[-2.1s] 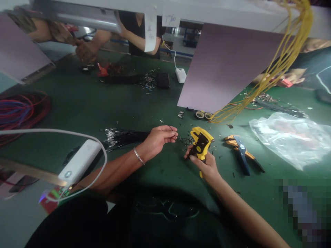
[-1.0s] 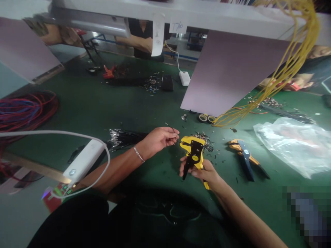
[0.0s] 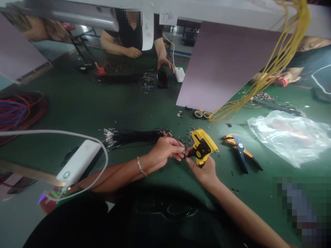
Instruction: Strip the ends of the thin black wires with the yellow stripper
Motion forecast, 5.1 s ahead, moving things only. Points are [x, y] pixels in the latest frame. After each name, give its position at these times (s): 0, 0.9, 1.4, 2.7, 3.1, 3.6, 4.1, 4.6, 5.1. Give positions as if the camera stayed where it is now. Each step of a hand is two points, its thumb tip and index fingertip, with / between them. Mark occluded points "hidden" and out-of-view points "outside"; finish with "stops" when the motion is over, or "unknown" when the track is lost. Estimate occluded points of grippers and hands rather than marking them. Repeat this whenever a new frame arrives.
yellow and black wire stripper: [202, 149] [213, 146] [195, 153] [191, 156] [191, 157] [187, 158] stops
thin black wire: [179, 145] [174, 134] [170, 129] [169, 131] [170, 131] [171, 132] [170, 131] stops
left hand: [185, 149]/[184, 148] [179, 135]/[177, 134] [173, 130]/[173, 130] [174, 132]/[174, 132] [173, 133]/[174, 133] [172, 130]/[176, 131] stops
right hand: [187, 157]/[188, 154] [194, 154]/[195, 149] [188, 167]/[183, 158] [183, 169]/[181, 165] [182, 169]/[182, 169] [180, 170]/[181, 169] stops

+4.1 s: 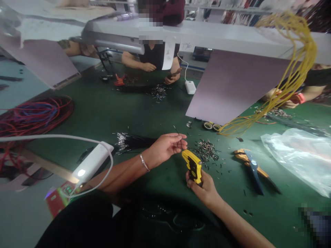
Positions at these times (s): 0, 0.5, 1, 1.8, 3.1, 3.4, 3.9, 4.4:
yellow and black wire stripper: [194, 169] [195, 168] [194, 167] [194, 167] [195, 166] [201, 162] [201, 164] [195, 163]
thin black wire: [180, 139] [180, 138] [181, 137] [181, 136] [180, 135] [179, 130] [181, 131] [179, 129]
right hand: [188, 181]/[188, 179] [188, 182]/[188, 179] [187, 180]/[188, 178] [187, 179]/[188, 178] [187, 180]/[189, 177] [191, 177]/[192, 174] [192, 180]/[189, 174] [192, 174]/[193, 167]

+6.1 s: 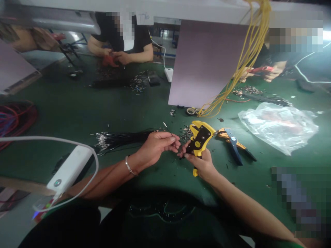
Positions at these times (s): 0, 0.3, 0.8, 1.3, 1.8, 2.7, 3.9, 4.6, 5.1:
yellow and black wire stripper: [199, 142] [199, 144] [197, 144] [191, 143] stops
thin black wire: [172, 136] [174, 137] [167, 128] [160, 124] [162, 127] [172, 138] [169, 141] stops
left hand: [178, 139]/[179, 140] [179, 141]/[181, 142] [171, 130]/[173, 131] [165, 126]/[168, 125] [168, 130]/[170, 128] [176, 141]/[178, 138] [178, 143]/[179, 141] stops

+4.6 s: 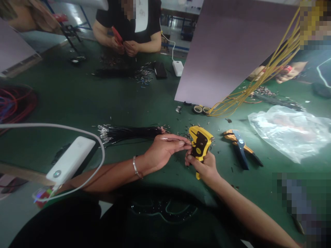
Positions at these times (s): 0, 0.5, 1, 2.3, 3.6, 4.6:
yellow and black wire stripper: [199, 147] [198, 146] [198, 146] [192, 150] [191, 153] [186, 155]
thin black wire: [177, 140] [178, 139] [179, 136] [169, 125] [170, 128] [173, 127]
left hand: [187, 144]/[188, 141] [186, 143]/[186, 141] [186, 140]/[186, 138] [175, 128]/[175, 128] [176, 132]/[175, 131] [174, 128]/[178, 127]
right hand: [188, 156]/[189, 157] [187, 155]/[191, 155] [186, 154]/[190, 155] [186, 168]/[180, 160] [183, 169]/[182, 165] [180, 170]/[180, 167]

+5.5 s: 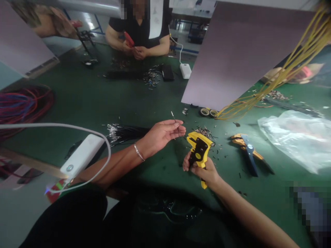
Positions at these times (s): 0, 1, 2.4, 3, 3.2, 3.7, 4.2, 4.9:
thin black wire: [177, 123] [181, 125] [180, 130] stops
left hand: [180, 125]/[184, 124] [181, 127]/[185, 126] [183, 132]/[185, 131] stops

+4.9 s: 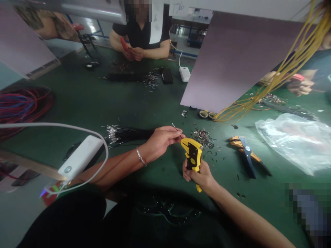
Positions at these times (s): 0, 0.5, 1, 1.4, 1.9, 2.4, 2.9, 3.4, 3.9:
yellow and black wire stripper: [193, 157] [192, 155] [192, 155] [191, 154] [193, 155] [190, 163] [176, 172] [170, 170] [174, 173]
thin black wire: [177, 130] [178, 131] [177, 130] [177, 130] [176, 130] [174, 129] [171, 123] [177, 128] [186, 148]
left hand: [182, 133]/[182, 133] [181, 133]/[181, 132] [181, 132]/[181, 133] [181, 133]/[180, 132] [181, 133]/[178, 133] [179, 131]/[175, 132] [177, 125]/[173, 126] [180, 130]/[180, 132] [190, 148]/[189, 149]
right hand: [184, 171]/[186, 167] [184, 170]/[186, 166] [185, 169]/[187, 166] [185, 169]/[187, 165] [186, 173]/[188, 168] [187, 182]/[185, 177] [184, 181]/[178, 168] [178, 171]/[177, 164] [188, 162]/[184, 162]

